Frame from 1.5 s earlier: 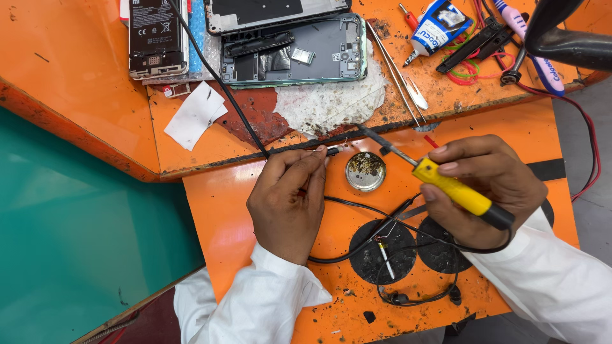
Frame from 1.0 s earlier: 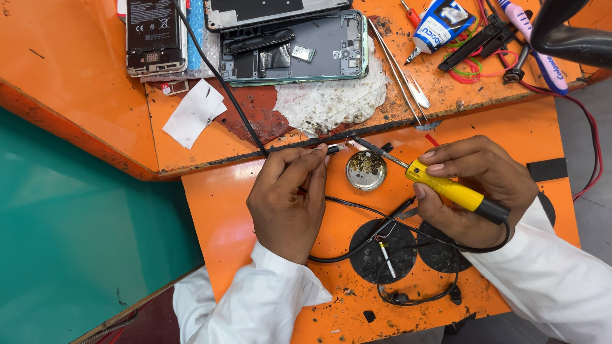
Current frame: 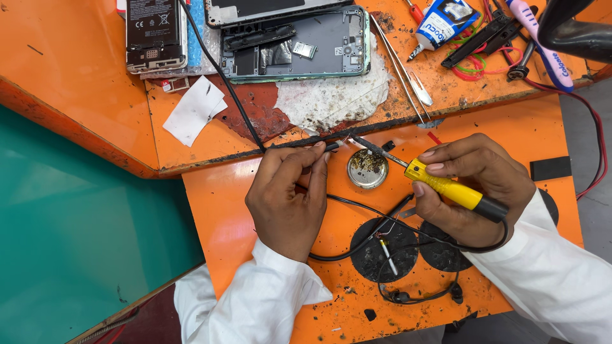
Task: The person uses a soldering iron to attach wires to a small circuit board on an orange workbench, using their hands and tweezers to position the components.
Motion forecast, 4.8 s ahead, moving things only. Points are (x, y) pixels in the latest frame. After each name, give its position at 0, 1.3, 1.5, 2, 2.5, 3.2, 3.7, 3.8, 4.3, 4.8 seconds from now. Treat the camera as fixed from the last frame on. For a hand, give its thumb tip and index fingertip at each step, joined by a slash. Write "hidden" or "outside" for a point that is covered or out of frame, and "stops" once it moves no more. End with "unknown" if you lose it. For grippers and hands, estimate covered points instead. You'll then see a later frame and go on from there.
yellow-handled soldering iron: (441, 183) (436, 186) (437, 186) (440, 185) (436, 188) (434, 190) (436, 191) (438, 192) (490, 177) (510, 191)
black earphone neckband cable: (324, 258) (325, 264) (325, 264) (324, 264) (324, 264) (328, 263) (331, 265) (331, 266) (331, 284) (326, 293)
left hand: (325, 156)/(320, 150) (334, 156)/(320, 163) (335, 157)/(320, 164) (335, 157)/(319, 162) (335, 157)/(321, 162) (337, 156)/(321, 164) (339, 156)/(321, 164) (338, 157)/(321, 165) (346, 181)/(331, 176) (347, 190)/(340, 182)
right hand: (418, 184)/(434, 173) (412, 187)/(432, 173) (412, 187)/(432, 174) (417, 183)/(435, 171) (410, 187)/(430, 173) (410, 189)/(429, 174) (414, 190)/(431, 174) (417, 192)/(434, 176) (462, 185)/(493, 155) (491, 232)/(496, 166)

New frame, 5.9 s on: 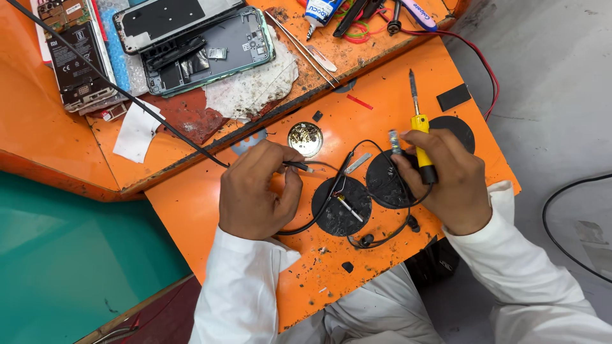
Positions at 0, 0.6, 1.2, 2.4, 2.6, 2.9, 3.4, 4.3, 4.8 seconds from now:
yellow-handled soldering iron: (421, 132) (371, 131) (333, 155) (407, 144) (419, 139) (402, 134) (376, 180) (377, 169) (376, 174)
black earphone neckband cable: (290, 232) (333, 219) (314, 287) (304, 293) stops
small narrow circuit board with thin wire: (395, 143) (331, 170) hidden (283, 173) (165, 220) (139, 274) (212, 187) (280, 158) (277, 170)
left hand: (290, 169)/(295, 161) (330, 223)/(338, 211) (299, 237)/(302, 225) (284, 185)/(271, 168) (192, 219)/(147, 206) (159, 268)/(116, 266) (227, 184)/(215, 185) (277, 181)/(286, 161) (274, 177)/(265, 160)
right hand: (395, 157)/(407, 134) (355, 173)/(357, 142) (364, 169)/(331, 172) (403, 188)/(402, 160) (397, 172)/(404, 153) (387, 174)/(391, 148) (366, 179)/(344, 169) (367, 169)/(354, 164) (369, 174)/(351, 167)

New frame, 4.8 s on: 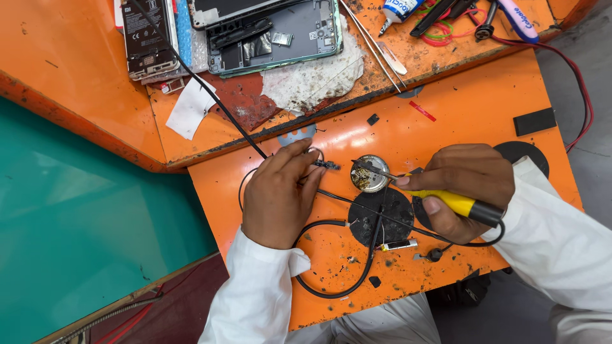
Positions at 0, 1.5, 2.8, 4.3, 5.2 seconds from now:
yellow-handled soldering iron: (432, 196) (405, 173) (395, 182) (391, 152) (381, 154)
small narrow circuit board with thin wire: (325, 164) (310, 169) (308, 167) (291, 147) (292, 153)
left hand: (320, 171)/(315, 152) (318, 169)/(309, 161) (317, 166)/(307, 164) (302, 147)/(292, 142) (301, 150)/(293, 147)
right hand: (425, 194)/(407, 182) (392, 179)/(379, 162) (385, 184)/(370, 170) (369, 155)/(370, 133) (374, 163)/(369, 141)

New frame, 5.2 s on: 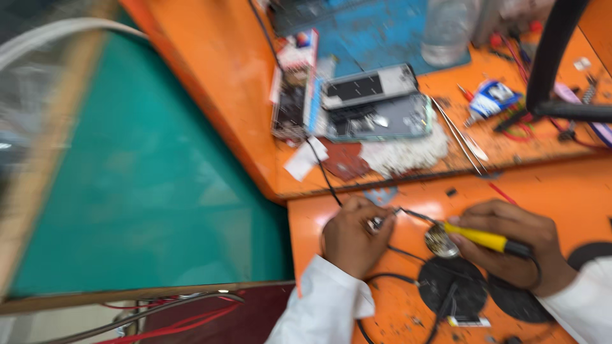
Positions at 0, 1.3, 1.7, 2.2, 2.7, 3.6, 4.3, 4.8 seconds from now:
yellow-handled soldering iron: (469, 234) (452, 214) (451, 214) (456, 211) (466, 211) (460, 216) stops
small narrow circuit board with thin wire: (384, 219) (367, 204) (367, 203) (368, 199) (371, 198) stops
left hand: (393, 217)/(385, 214) (379, 204)/(369, 201) (379, 204)/(369, 201) (378, 198)/(368, 196) (381, 200)/(373, 195) stops
right hand: (460, 242)/(458, 221) (436, 221)/(436, 202) (435, 220)/(434, 200) (437, 211)/(440, 194) (443, 208)/(451, 192) (438, 217)/(441, 198) stops

